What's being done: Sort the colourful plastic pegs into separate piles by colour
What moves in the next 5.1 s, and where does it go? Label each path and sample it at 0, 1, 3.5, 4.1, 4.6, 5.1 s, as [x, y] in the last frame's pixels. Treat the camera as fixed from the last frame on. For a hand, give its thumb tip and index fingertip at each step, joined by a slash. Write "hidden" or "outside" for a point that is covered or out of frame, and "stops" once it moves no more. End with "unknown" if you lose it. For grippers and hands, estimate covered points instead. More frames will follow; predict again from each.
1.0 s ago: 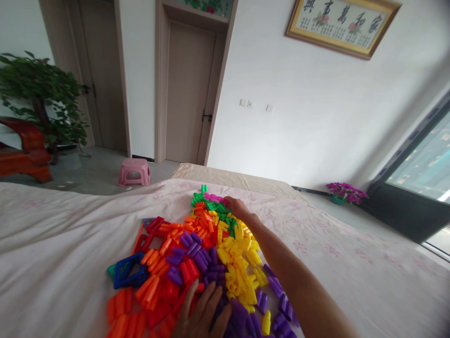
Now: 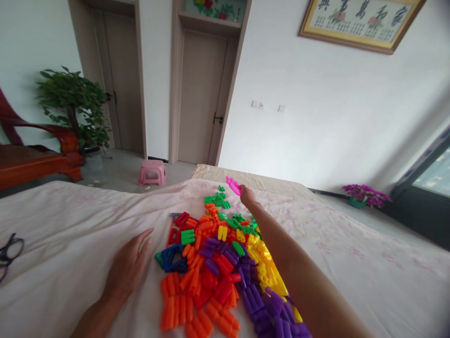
pink foot-shaped plastic scoop: [234, 186] [220, 189] hidden [221, 242] [288, 226] hidden
pile of colourful plastic pegs: [219, 263] [214, 257] [235, 280] [215, 290] [209, 297] [213, 285]
left hand: [148, 243]/[153, 233] [157, 245]/[162, 238] [211, 302]/[220, 263] [175, 263]/[180, 240] [168, 250]/[172, 233] [186, 253]/[181, 245]
right hand: [243, 194]/[239, 188] [229, 193]/[224, 190] unknown

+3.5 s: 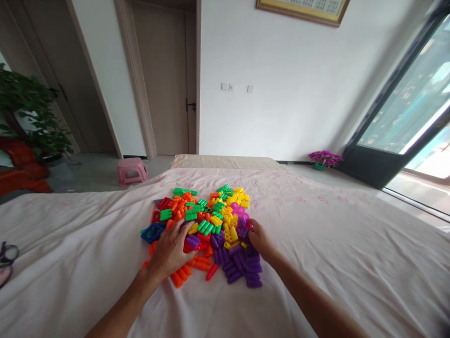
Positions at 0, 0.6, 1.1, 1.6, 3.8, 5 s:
pink foot-shaped plastic scoop: hidden [193, 207] [248, 189] hidden hidden [150, 199]
pile of colourful plastic pegs: [207, 230] [190, 236] [187, 242] [193, 238] [185, 237] [167, 246]
left hand: [191, 246]/[195, 222] [159, 228]/[161, 213] [152, 219]/[154, 209] [168, 222]/[165, 218] [139, 223]/[140, 220] [119, 218]/[129, 211]

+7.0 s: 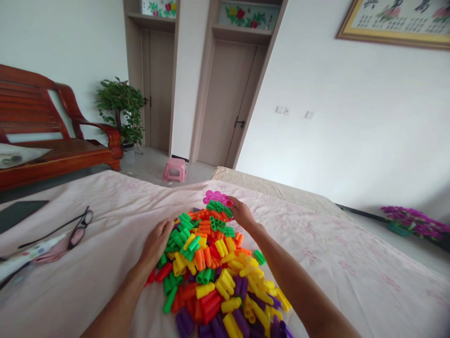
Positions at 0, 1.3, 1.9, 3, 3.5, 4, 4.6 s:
pink foot-shaped plastic scoop: [218, 200] [316, 321] [249, 261] outside outside [238, 298] [214, 220]
pile of colourful plastic pegs: [214, 272] [216, 286] [211, 283] [199, 278] [198, 273] [188, 261] [191, 261]
left hand: [173, 222]/[178, 218] outside/[253, 309] [221, 320]/[231, 289] outside outside/[269, 331] [226, 292]/[236, 265] [191, 233]/[194, 220]
right hand: [231, 207]/[226, 197] outside/[327, 321] [253, 295]/[250, 285] outside outside [233, 311]/[235, 299] [222, 240]/[220, 236]

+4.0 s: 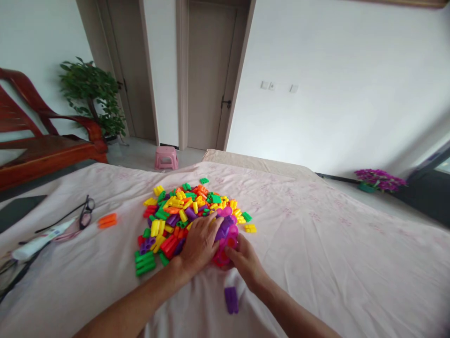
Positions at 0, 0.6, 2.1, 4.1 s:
pink foot-shaped plastic scoop: [226, 238] [204, 190] [215, 194] [215, 196]
pile of colourful plastic pegs: [186, 221] [189, 222] [189, 222] [192, 228]
left hand: [218, 238]/[224, 219] [187, 203]/[188, 193] [186, 206]/[185, 194] [192, 195]/[190, 193]
right hand: [222, 244]/[225, 240] [212, 204]/[211, 201] [217, 205]/[214, 202] [217, 206]/[212, 203]

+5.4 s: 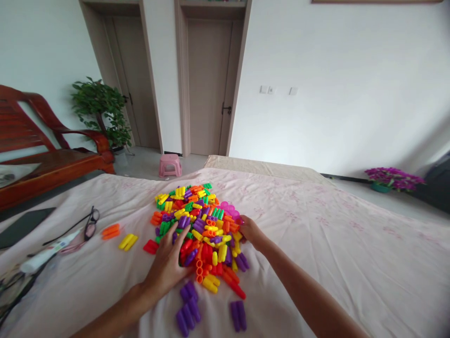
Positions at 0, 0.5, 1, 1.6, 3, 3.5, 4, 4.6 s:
pink foot-shaped plastic scoop: [230, 213] [231, 210] [233, 196] [243, 224] [250, 214] [243, 241] [219, 214] [215, 212]
pile of colourful plastic pegs: [200, 230] [201, 229] [202, 229] [200, 230] [194, 226] [197, 223] [192, 222] [192, 229]
left hand: [194, 260]/[190, 227] [208, 219]/[209, 207] [202, 218]/[203, 199] [200, 278]/[208, 244] [213, 291]/[218, 250] [235, 271]/[237, 246] [199, 224]/[205, 209] [194, 210]/[191, 206]
right hand: [236, 229]/[233, 225] [233, 223]/[229, 218] [243, 208]/[240, 201] [252, 233]/[249, 228] [256, 223]/[255, 218] [251, 253]/[248, 248] [226, 228]/[224, 222] [223, 223]/[223, 219]

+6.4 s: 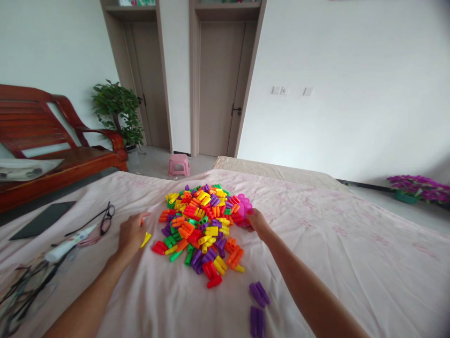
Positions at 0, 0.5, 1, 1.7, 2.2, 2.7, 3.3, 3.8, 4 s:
pink foot-shaped plastic scoop: [243, 209] [236, 200] [238, 210] [242, 200] [266, 205] [264, 205] [276, 205] [281, 232] [271, 237]
pile of colourful plastic pegs: [200, 228] [198, 226] [203, 226] [213, 234] [213, 232] [221, 227] [221, 235] [222, 236] [229, 235]
left hand: [148, 221]/[151, 214] [166, 203]/[169, 197] [188, 201]/[189, 196] [223, 199]/[225, 194] [192, 189]/[191, 187] [218, 186]/[220, 184] [203, 201]/[204, 193] [194, 301]/[196, 242] [217, 281]/[215, 235]
right hand: [245, 217]/[243, 217] [246, 211]/[243, 208] [243, 219]/[242, 217] [249, 214]/[247, 211] [268, 215]/[267, 213] [268, 215]/[266, 213] [276, 215]/[275, 214] [286, 241]/[284, 238] [277, 250]/[276, 246]

